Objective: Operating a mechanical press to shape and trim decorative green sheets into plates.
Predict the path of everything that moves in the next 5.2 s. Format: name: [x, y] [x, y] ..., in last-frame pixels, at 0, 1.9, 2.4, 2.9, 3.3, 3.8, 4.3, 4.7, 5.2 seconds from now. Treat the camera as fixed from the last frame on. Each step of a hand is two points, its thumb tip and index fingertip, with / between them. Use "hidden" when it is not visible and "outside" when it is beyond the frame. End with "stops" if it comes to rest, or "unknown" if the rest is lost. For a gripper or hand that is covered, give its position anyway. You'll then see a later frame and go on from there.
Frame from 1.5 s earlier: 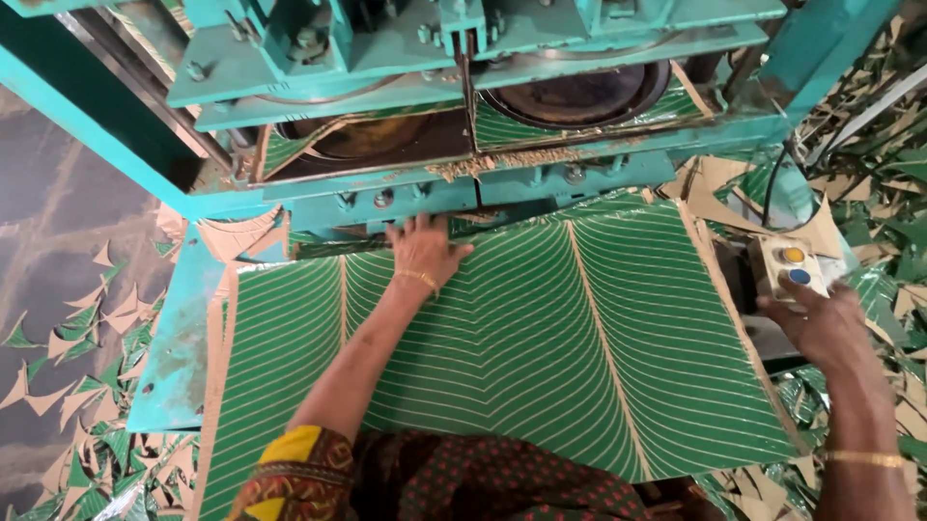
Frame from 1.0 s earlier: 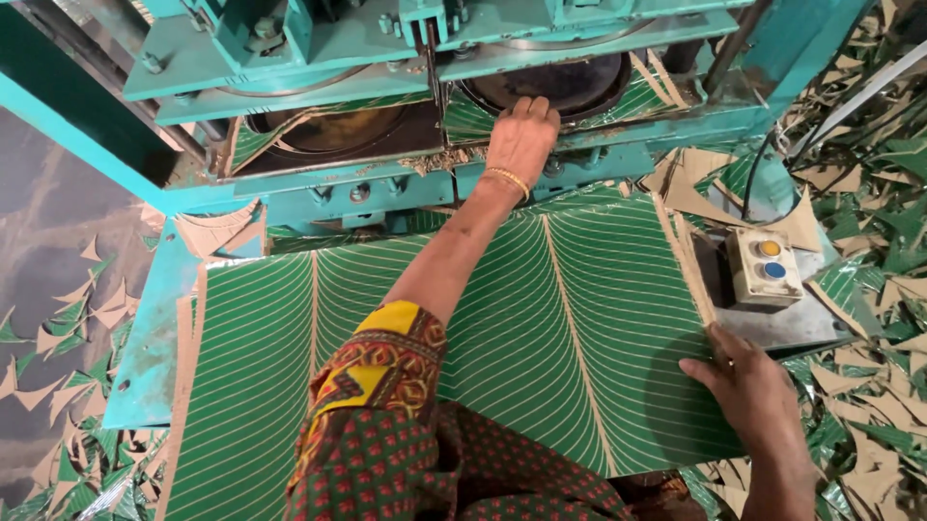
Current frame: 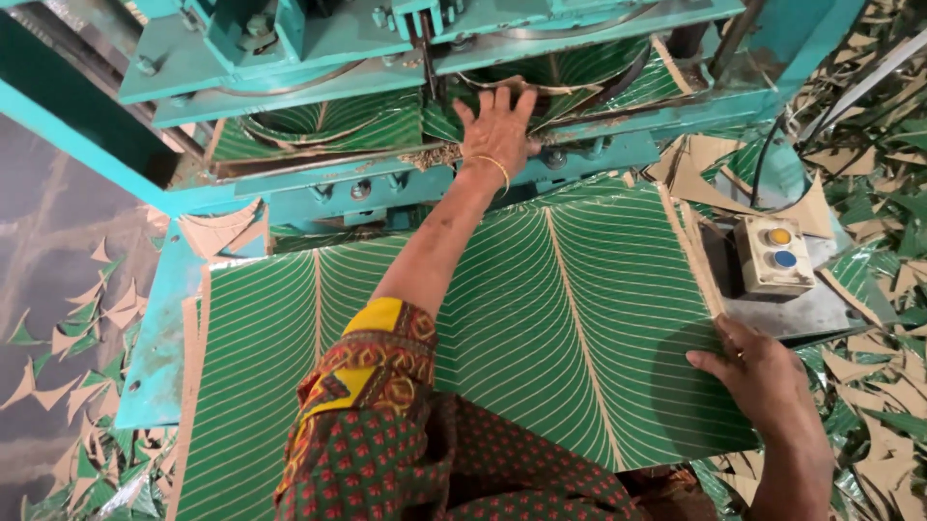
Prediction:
green leaf-print sheet: [461, 344] [509, 324] [487, 320] [501, 264] [486, 280] [472, 136] [469, 113] [474, 111] [469, 93]
left hand: [532, 143]/[532, 72] [252, 377]/[213, 367] [222, 333]/[201, 329] [214, 373]/[183, 338] [229, 396]/[211, 365] [226, 210]/[230, 198] [255, 166]/[258, 160] [255, 164]/[254, 154] [217, 186]/[197, 168]

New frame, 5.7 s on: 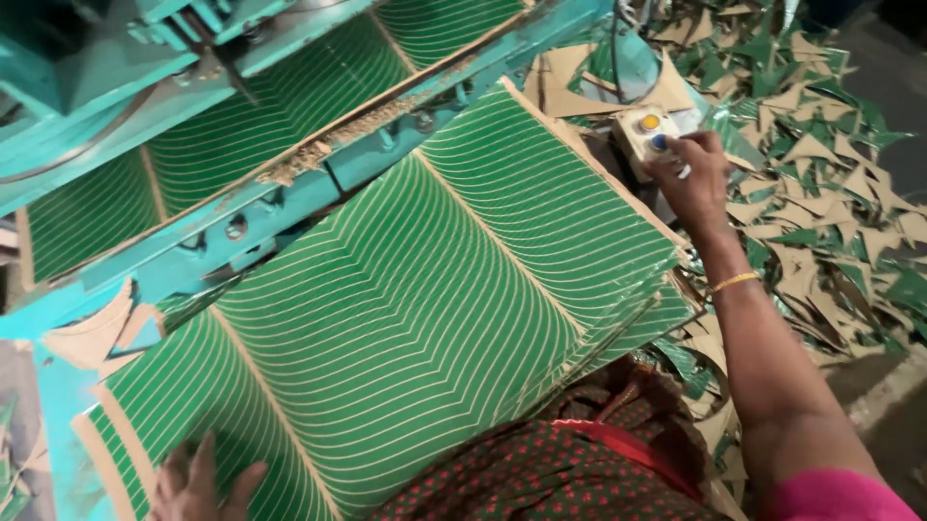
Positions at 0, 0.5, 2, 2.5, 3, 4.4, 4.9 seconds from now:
green leaf-print sheet: [391, 326] [391, 326] [421, 341] [407, 359] [435, 242] hidden hidden
left hand: [261, 470]/[205, 436] [291, 450]/[213, 430] [165, 511]/[130, 519] [169, 500]/[122, 502] [119, 448]/[43, 456] outside outside
right hand: [646, 169]/[663, 142] [649, 200]/[669, 173] unknown

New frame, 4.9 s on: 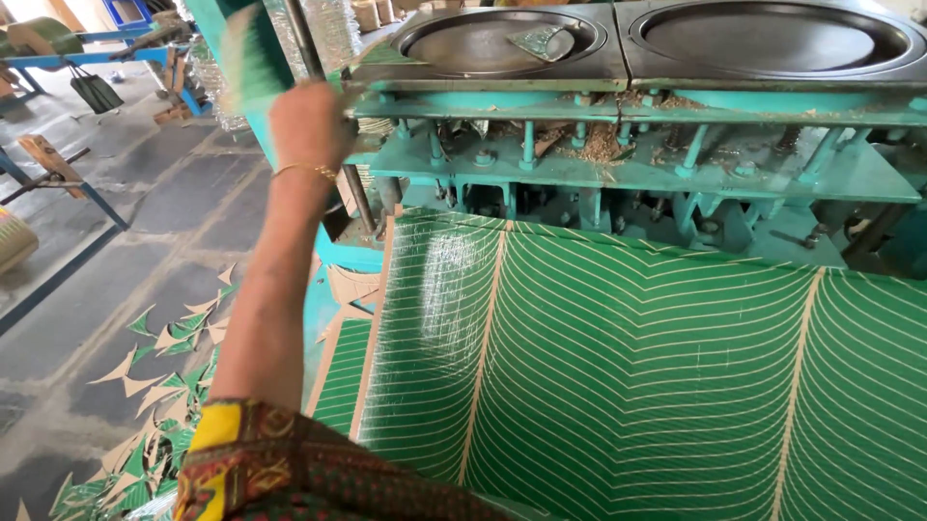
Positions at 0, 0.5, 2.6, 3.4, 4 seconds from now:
green leaf-print sheet: hidden [625, 372] [635, 103] [633, 31] [647, 23]
left hand: [328, 120]/[333, 112] [375, 312]/[348, 254] [255, 121]/[275, 129] [334, 41]/[337, 45] [336, 63]/[340, 55]

